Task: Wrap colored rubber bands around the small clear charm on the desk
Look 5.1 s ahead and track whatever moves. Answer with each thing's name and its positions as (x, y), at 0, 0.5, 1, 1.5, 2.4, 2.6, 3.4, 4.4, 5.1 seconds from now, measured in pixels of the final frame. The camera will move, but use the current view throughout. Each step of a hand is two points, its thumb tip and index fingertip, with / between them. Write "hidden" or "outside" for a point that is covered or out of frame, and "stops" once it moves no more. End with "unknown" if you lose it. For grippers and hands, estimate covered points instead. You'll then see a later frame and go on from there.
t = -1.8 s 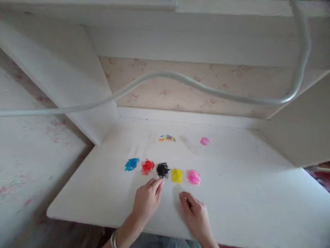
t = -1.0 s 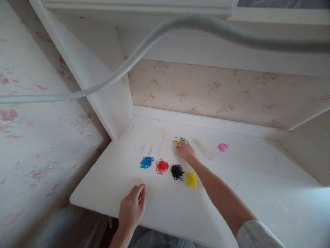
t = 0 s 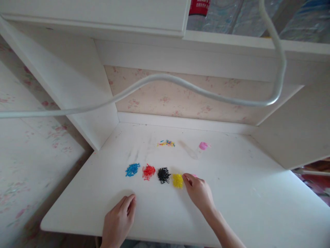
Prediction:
yellow rubber band: (182, 176) (182, 184) hidden hidden hidden hidden hidden hidden hidden
yellow rubber band: hidden hidden hidden (158, 145) (175, 175) (177, 176) (175, 179) hidden hidden
left hand: (135, 201)/(135, 198) (136, 199)/(137, 197) (155, 154)/(155, 154) (157, 146)/(157, 147) (173, 176)/(174, 179) (174, 178)/(175, 180) (171, 186)/(174, 177) (129, 198)/(129, 195) (130, 202)/(132, 196)
right hand: (185, 176)/(182, 178) (186, 185)/(184, 185) (194, 199)/(190, 200) (194, 196)/(189, 197) (192, 197)/(188, 198) (192, 197)/(189, 199) (192, 197)/(188, 199) (185, 180)/(182, 180) (176, 146)/(176, 147)

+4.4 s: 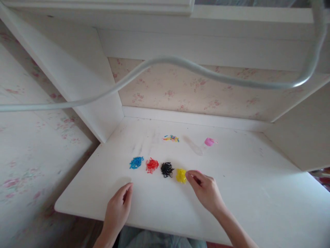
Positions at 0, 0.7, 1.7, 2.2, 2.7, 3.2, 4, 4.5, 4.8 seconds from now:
blue rubber band: (178, 140) (179, 141) (152, 150) (136, 161) hidden hidden hidden hidden hidden
blue rubber band: (166, 136) (166, 136) (166, 136) (166, 136) (166, 136) (166, 135) (157, 137) (136, 162) (135, 163)
left hand: (132, 189)/(133, 185) (133, 192)/(135, 187) (134, 193)/(137, 189) (133, 193)/(137, 189) (144, 170)/(147, 168) (166, 135)/(166, 136) (155, 136)/(155, 138) (134, 162)/(134, 164) (134, 164)/(134, 165)
right hand: (188, 175)/(185, 175) (180, 141)/(180, 142) (155, 152)/(155, 156) (140, 162)/(141, 167) (200, 198)/(199, 196) (200, 200)/(198, 197) (199, 200)/(196, 197) (197, 205)/(195, 200) (198, 206)/(196, 202)

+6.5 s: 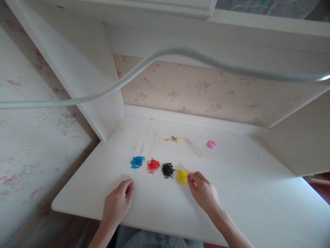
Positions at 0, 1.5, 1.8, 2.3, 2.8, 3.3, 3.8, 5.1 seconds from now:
yellow rubber band: hidden (167, 140) (172, 150) (182, 176) hidden hidden hidden hidden
yellow rubber band: hidden hidden hidden hidden hidden hidden (171, 140) (186, 175)
left hand: (132, 186)/(131, 183) (166, 139)/(166, 140) (172, 150)/(171, 151) (181, 177)/(179, 181) (158, 184)/(158, 184) (130, 190)/(129, 192) stops
right hand: (191, 178)/(188, 180) (198, 207)/(193, 204) (198, 207)/(193, 204) (197, 207)/(192, 203) (200, 199)/(195, 199) (174, 148)/(173, 145) (171, 141)/(171, 142) (189, 177)/(185, 176)

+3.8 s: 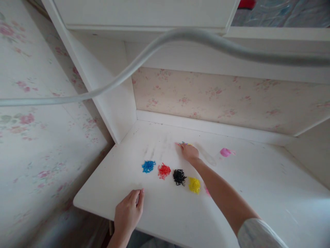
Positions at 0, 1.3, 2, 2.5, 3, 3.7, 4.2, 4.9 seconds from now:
yellow rubber band: (181, 145) (198, 183) hidden hidden hidden hidden hidden hidden
yellow rubber band: hidden hidden hidden (185, 149) (190, 162) (191, 180) stops
red rubber band: hidden hidden hidden (185, 149) (189, 162) (190, 180) hidden hidden
left hand: (142, 193)/(141, 195) (144, 194)/(142, 196) (186, 157)/(184, 158) (184, 149)/(183, 150) (189, 160)/(188, 163) (190, 179)/(189, 186) (184, 182)/(187, 185) (187, 185)/(189, 188)
right hand: (182, 147)/(182, 148) (203, 186)/(197, 185) (222, 208)/(217, 206) (222, 208)/(216, 206) stops

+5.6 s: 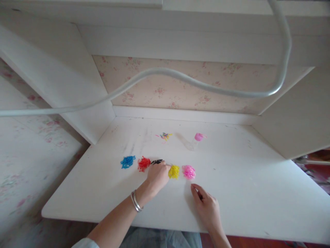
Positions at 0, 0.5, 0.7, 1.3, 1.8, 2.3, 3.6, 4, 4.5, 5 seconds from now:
pink rubber band: hidden hidden hidden hidden hidden hidden (156, 136) (156, 136) (156, 136) (178, 161)
left hand: (166, 170)/(170, 171) (145, 165)/(151, 162) (146, 167)/(151, 164) (149, 165)/(152, 167) (142, 163)/(148, 160) (116, 190)/(117, 185) (121, 188)/(123, 184) (145, 154)/(146, 154) (154, 140)/(154, 140) (174, 156)/(173, 159)
right hand: (194, 188)/(190, 188) (193, 189)/(190, 188) (192, 189)/(190, 188) (193, 189)/(190, 188) (193, 189)/(191, 188) (175, 156)/(174, 156) (192, 171)/(190, 169) (205, 181)/(203, 181) (202, 181)/(200, 180) (201, 181)/(199, 181)

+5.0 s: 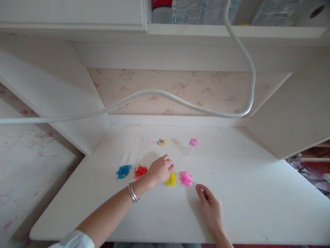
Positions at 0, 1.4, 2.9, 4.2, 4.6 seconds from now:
pink rubber band: (154, 142) (154, 142) (191, 176) hidden hidden
yellow rubber band: hidden hidden hidden (162, 144) (167, 160)
left hand: (170, 163)/(170, 166) (112, 201)/(103, 220) (119, 204)/(112, 219) (162, 146)/(162, 147) (168, 160)/(166, 162)
right hand: (198, 188)/(196, 187) (158, 152)/(157, 148) (192, 177)/(191, 177) (200, 180)/(198, 179) (200, 180)/(198, 179)

